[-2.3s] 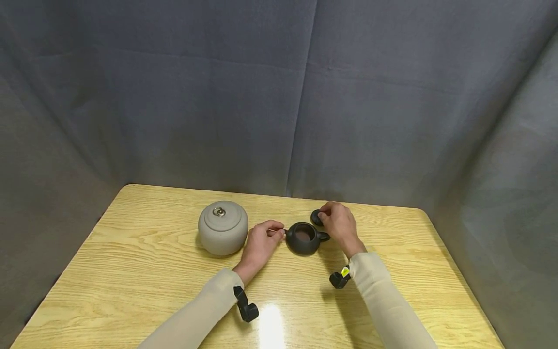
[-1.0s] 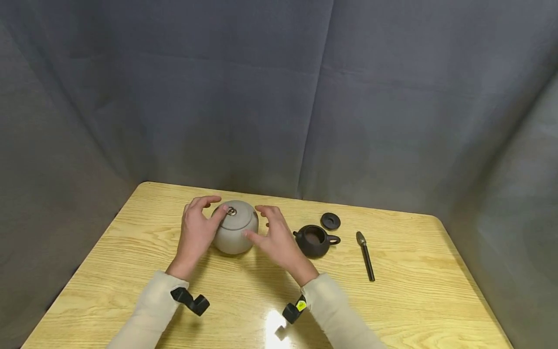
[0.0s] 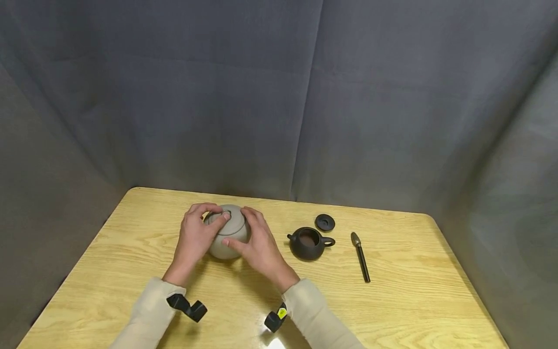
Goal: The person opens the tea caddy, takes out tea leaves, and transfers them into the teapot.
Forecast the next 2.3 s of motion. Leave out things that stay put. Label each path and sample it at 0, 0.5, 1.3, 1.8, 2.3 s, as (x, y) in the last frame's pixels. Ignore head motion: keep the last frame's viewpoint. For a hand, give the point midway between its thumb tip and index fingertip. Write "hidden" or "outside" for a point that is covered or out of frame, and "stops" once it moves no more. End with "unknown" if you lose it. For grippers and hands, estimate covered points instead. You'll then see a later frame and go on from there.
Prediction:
gray tea caddy lid with metal ring: (228, 219) (227, 220) (227, 220) (227, 219) (214, 189)
left hand: (229, 209) (234, 209) (235, 211) (234, 208) (214, 176)

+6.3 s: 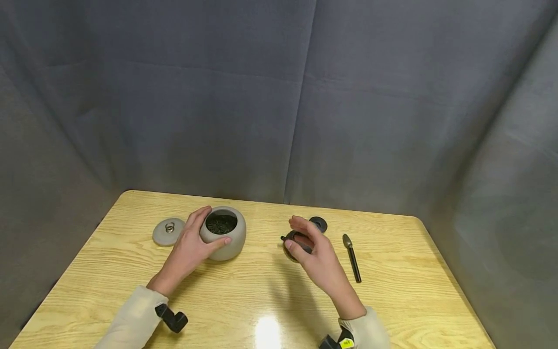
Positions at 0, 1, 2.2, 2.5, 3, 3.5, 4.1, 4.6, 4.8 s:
dark tea scoop: (352, 258) (352, 258) (351, 257) (351, 257) (356, 254) (361, 253) (359, 250) (360, 246) (354, 241)
right hand: (289, 226) (361, 239) (348, 252) (348, 253) (354, 254) (359, 250) (360, 248) (359, 239) (353, 234)

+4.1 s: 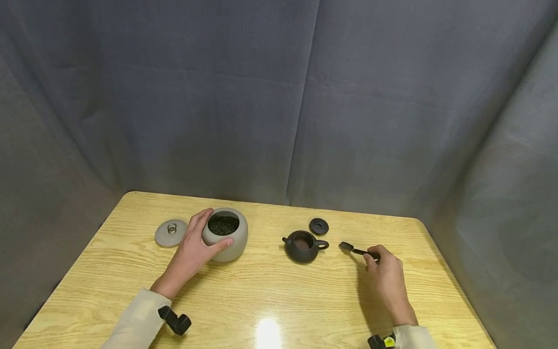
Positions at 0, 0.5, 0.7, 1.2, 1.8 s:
dark tea scoop: (361, 252) (362, 247) (356, 242) (323, 230) (284, 222)
right hand: (362, 249) (361, 241) (355, 235) (328, 227) (293, 220)

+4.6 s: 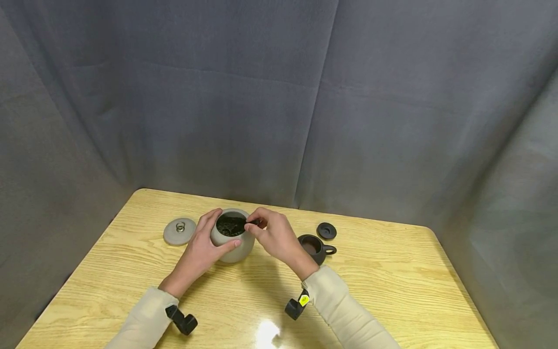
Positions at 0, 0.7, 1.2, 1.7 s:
right hand: (249, 223) (255, 221) (260, 219) (267, 216)

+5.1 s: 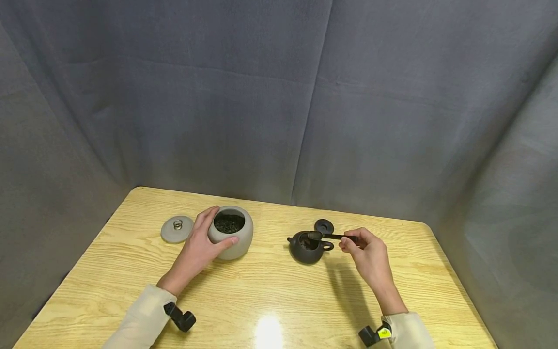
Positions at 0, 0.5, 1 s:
dark tea scoop: (335, 237) (318, 221) (279, 211)
right hand: (340, 234) (326, 221) (291, 211)

